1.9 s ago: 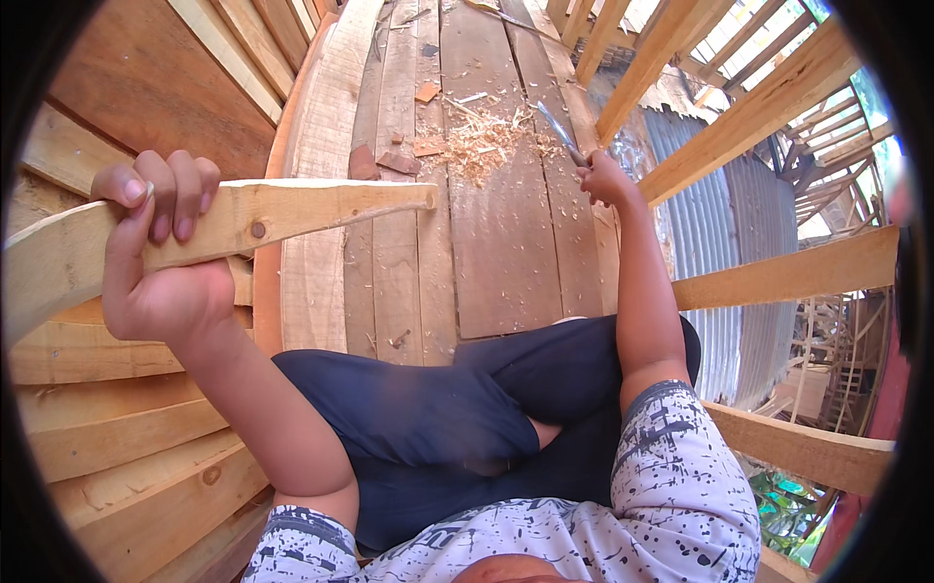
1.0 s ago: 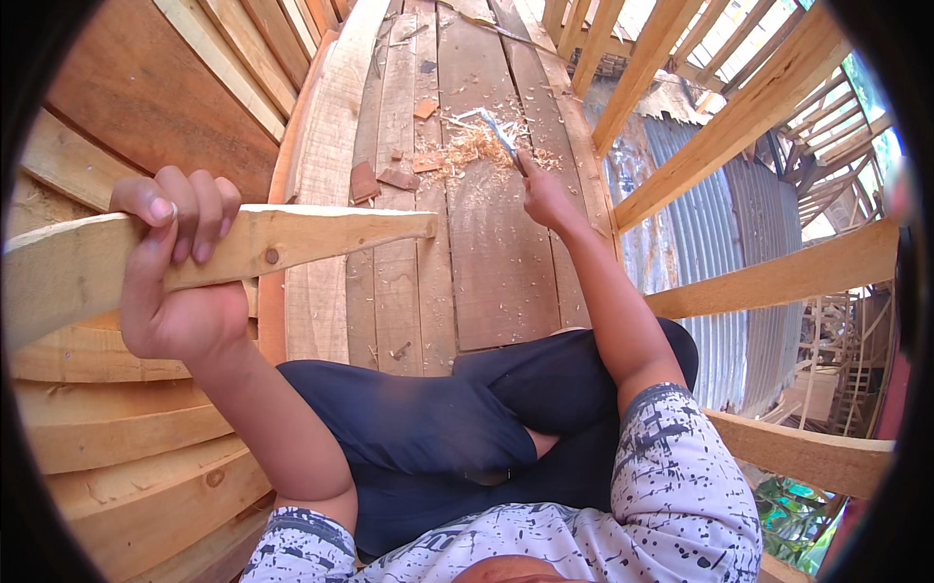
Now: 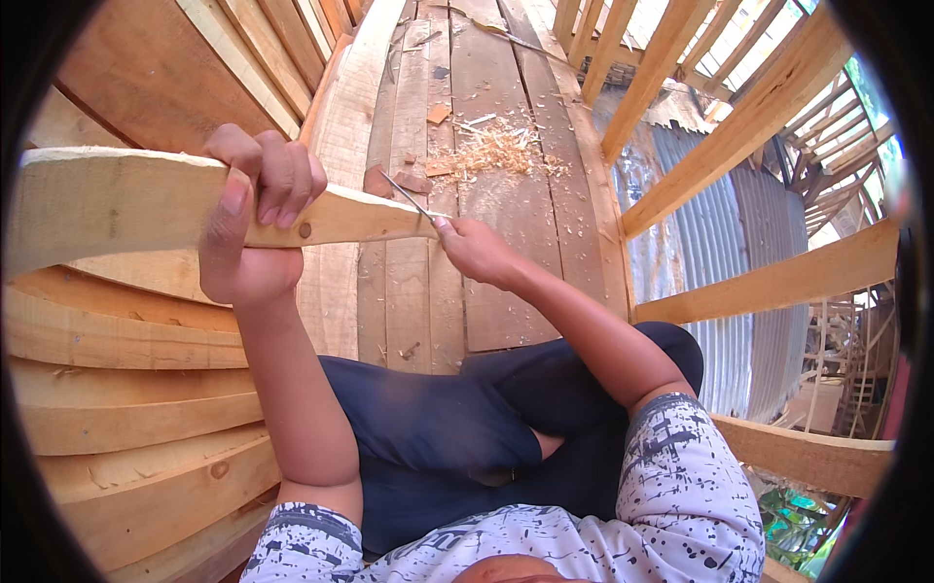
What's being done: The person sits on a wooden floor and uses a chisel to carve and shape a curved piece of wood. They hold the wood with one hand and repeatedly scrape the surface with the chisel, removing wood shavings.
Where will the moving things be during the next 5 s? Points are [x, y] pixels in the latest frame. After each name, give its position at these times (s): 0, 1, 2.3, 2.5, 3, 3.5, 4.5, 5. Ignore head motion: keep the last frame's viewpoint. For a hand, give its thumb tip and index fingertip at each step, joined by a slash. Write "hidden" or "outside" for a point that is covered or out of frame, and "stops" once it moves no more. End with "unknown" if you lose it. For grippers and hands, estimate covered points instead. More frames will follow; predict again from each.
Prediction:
curved pale wooden piece: [270, 222] [278, 218] [276, 221] [277, 222] [253, 196] [261, 180] [251, 184] [272, 186]
metal carving blade (chisel): [416, 204] [415, 195] [402, 194] [440, 208] [406, 201] [395, 195] [403, 206] [404, 194]
left hand: [233, 184]/[244, 196] [243, 186]/[240, 188] [251, 205]/[244, 194] [247, 204]/[240, 191] [203, 137]/[237, 112] [223, 112]/[239, 127] [236, 123]/[247, 144] [252, 112]/[266, 131]
right hand: [437, 218]/[448, 245] [436, 218]/[442, 241] [429, 213]/[447, 243] [453, 219]/[467, 249] [430, 213]/[448, 241] stops

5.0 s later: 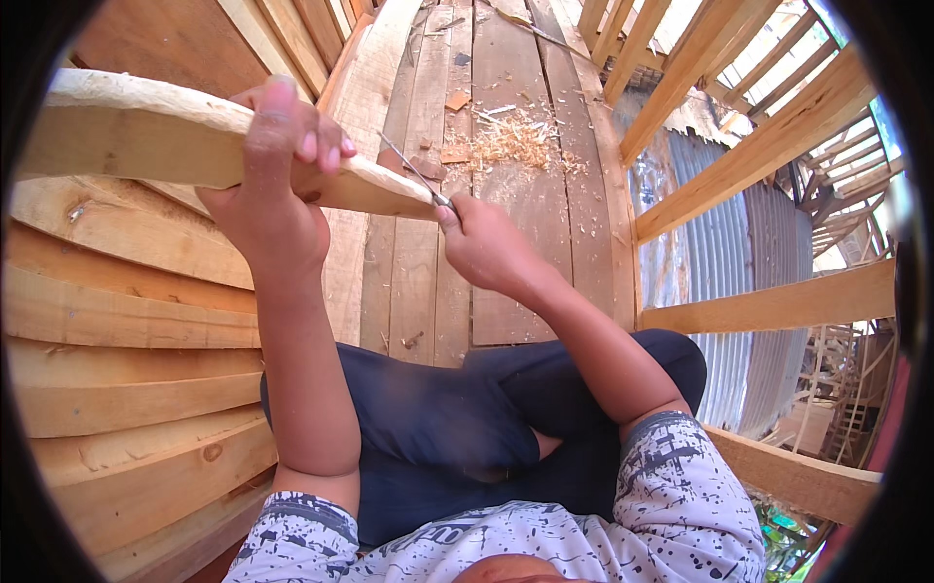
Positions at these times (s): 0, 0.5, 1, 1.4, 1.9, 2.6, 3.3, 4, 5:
curved pale wooden piece: [292, 172] [296, 159] [316, 163] [302, 160] [294, 166] [301, 158] [312, 154] [297, 168] [318, 182]
metal carving blade (chisel): [422, 179] [439, 186] [470, 206] [446, 189] [427, 190] [470, 208] [456, 199] [400, 176] [430, 186]
left hand: [273, 93]/[288, 114] [268, 67]/[280, 88] [290, 65]/[300, 94] [261, 71]/[272, 95] [259, 76]/[265, 97] [261, 69]/[270, 90] [266, 60]/[280, 84] [268, 65]/[271, 86] [235, 120]/[246, 158]
right hand: [451, 212]/[459, 227] [455, 212]/[463, 226] [474, 224]/[481, 234] [457, 216]/[465, 229] [444, 214]/[453, 226] [470, 222]/[478, 233] [455, 217]/[462, 230] [436, 212]/[441, 222] [447, 218]/[457, 239]

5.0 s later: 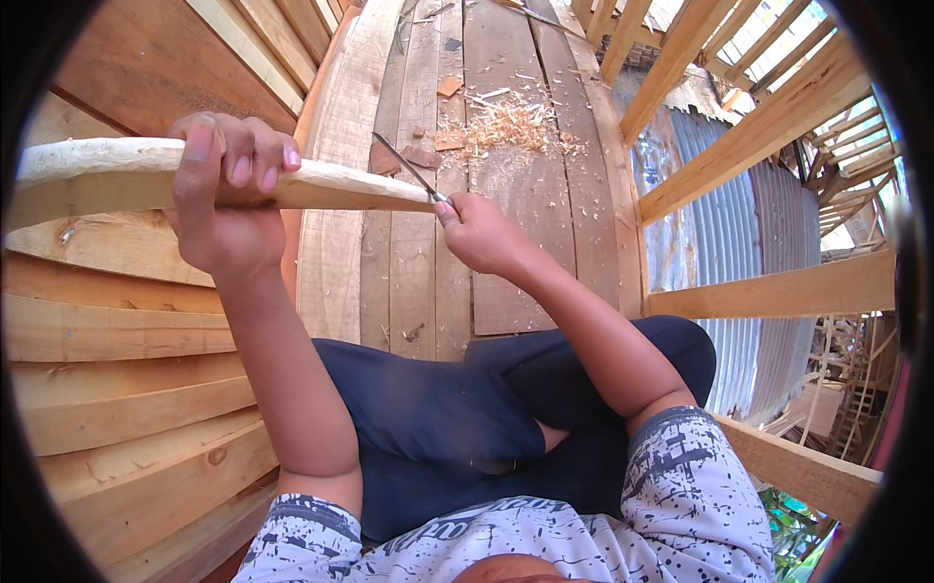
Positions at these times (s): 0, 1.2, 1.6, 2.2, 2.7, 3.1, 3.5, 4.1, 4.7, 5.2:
curved pale wooden piece: [285, 187] [255, 198] [264, 227] [262, 208] [263, 214] [301, 212] [307, 210] [302, 211] [299, 213] [300, 204]
metal carving blade (chisel): [417, 176] [394, 198] [440, 203] [405, 186] [399, 190] [407, 179] [410, 200] [428, 196] [435, 196] [430, 184]
left hand: [195, 135]/[211, 171] [222, 145]/[198, 138] [222, 172]/[198, 182] [225, 226]/[226, 142] [229, 180]/[240, 194] [277, 151]/[273, 190] [234, 142]/[253, 187] [238, 140]/[252, 184] [240, 143]/[251, 187] [232, 138]/[244, 179]
right hand: [436, 208]/[449, 229] [417, 235]/[421, 239] [446, 227]/[450, 240] [432, 215]/[443, 236] [435, 215]/[444, 235] [441, 212]/[451, 234] [441, 215]/[451, 234] [446, 214]/[457, 234] [453, 216]/[462, 234] [446, 210]/[454, 230]

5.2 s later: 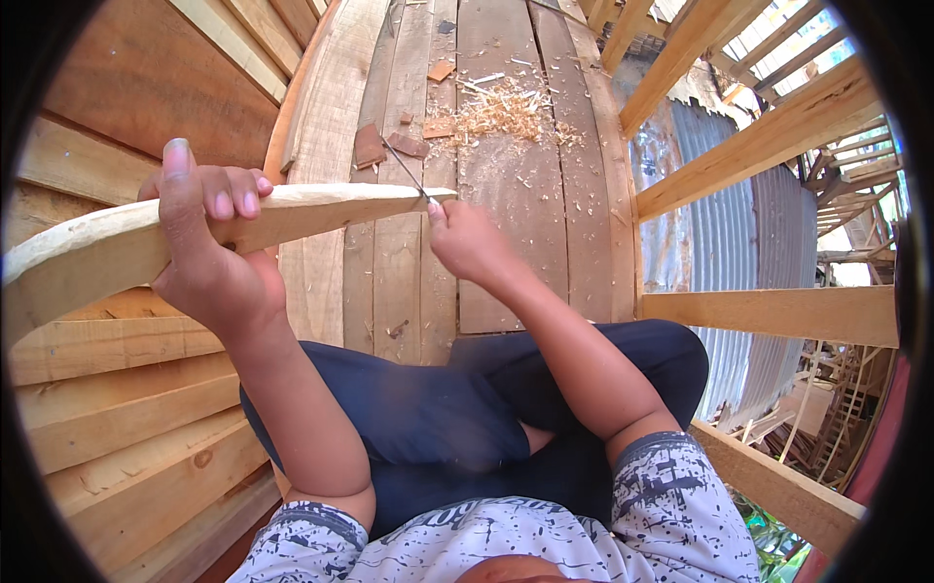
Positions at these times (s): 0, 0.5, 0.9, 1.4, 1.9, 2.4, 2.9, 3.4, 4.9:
curved pale wooden piece: [255, 224] [252, 231] [253, 238] [250, 239] [271, 223] [271, 227] [263, 230] [262, 226] [253, 257]
metal carving blade (chisel): [414, 181] [397, 195] [422, 190] [376, 189] [423, 179] [407, 192] [364, 194] [434, 190] [383, 191]
left hand: [177, 154]/[193, 200] [174, 167]/[188, 190] [190, 166]/[202, 201] [179, 164]/[195, 211] [185, 160]/[199, 202] [185, 174]/[203, 219] [189, 168]/[203, 216] [185, 164]/[203, 201] [198, 236]/[214, 264]
right hand: [431, 209]/[440, 230] [421, 217]/[430, 235] [439, 208]/[448, 227] [416, 216]/[428, 235] [434, 206]/[440, 224] [422, 215]/[433, 229] [403, 223]/[413, 236] [443, 211]/[452, 227] [419, 213]/[433, 238]

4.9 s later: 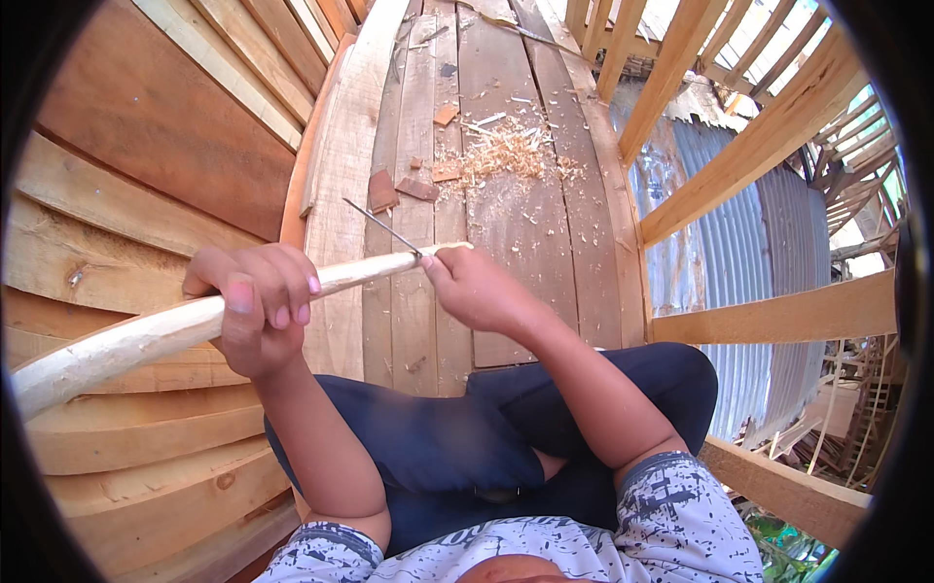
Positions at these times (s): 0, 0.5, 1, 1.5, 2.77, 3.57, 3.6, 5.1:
curved pale wooden piece: [277, 294] [269, 294] [262, 285] [284, 283] [249, 258] [261, 247] [263, 248] [294, 250]
metal carving blade (chisel): [395, 235] [409, 228] [395, 244] [402, 234] [401, 216] [406, 213] [423, 218] [460, 229]
left hand: [230, 275]/[243, 299] [235, 270]/[218, 245] [234, 261]/[215, 259] [241, 242]/[232, 257] [238, 213]/[245, 238] [243, 196]/[245, 212] [245, 196]/[247, 212] [245, 201]/[243, 223]
right hand: [430, 255]/[445, 278] [440, 242]/[455, 274] [440, 250]/[440, 283] [444, 245]/[444, 279] [447, 236]/[450, 263] [456, 231]/[460, 264] [461, 229]/[464, 261] [478, 228]/[483, 258]

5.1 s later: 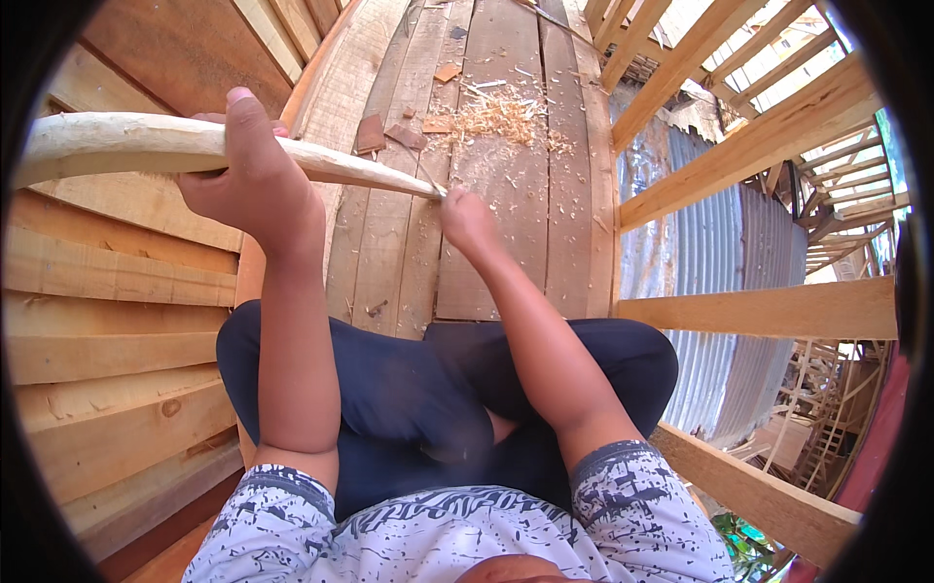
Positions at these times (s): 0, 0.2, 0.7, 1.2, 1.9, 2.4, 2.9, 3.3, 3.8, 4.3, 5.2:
curved pale wooden piece: [270, 154] [265, 159] [261, 140] [266, 145] [268, 144] [263, 150] [277, 151] [242, 146] [241, 127] [218, 139] [241, 129]
metal carving blade (chisel): [430, 181] [410, 181] [386, 164] [390, 153] [399, 165] [376, 157] [424, 180] [488, 187] [488, 237] [530, 186] [511, 234]
left hand: [236, 99]/[228, 123] [238, 102]/[229, 124] [269, 58]/[255, 89] [266, 67]/[240, 85] [275, 77]/[270, 105] [269, 82]/[247, 123] [268, 80]/[233, 123] [239, 83]/[225, 116] [267, 72]/[247, 113] [244, 77]/[222, 123] [265, 72]/[248, 108]
right hand: [448, 181]/[449, 213] [438, 184]/[441, 218] [408, 186]/[416, 215] [419, 182]/[424, 212] [418, 184]/[431, 219] [411, 188]/[427, 224] [439, 207]/[450, 225] [511, 205]/[523, 216] [513, 241]/[523, 230] [550, 209]/[560, 199] [544, 225]/[547, 214]

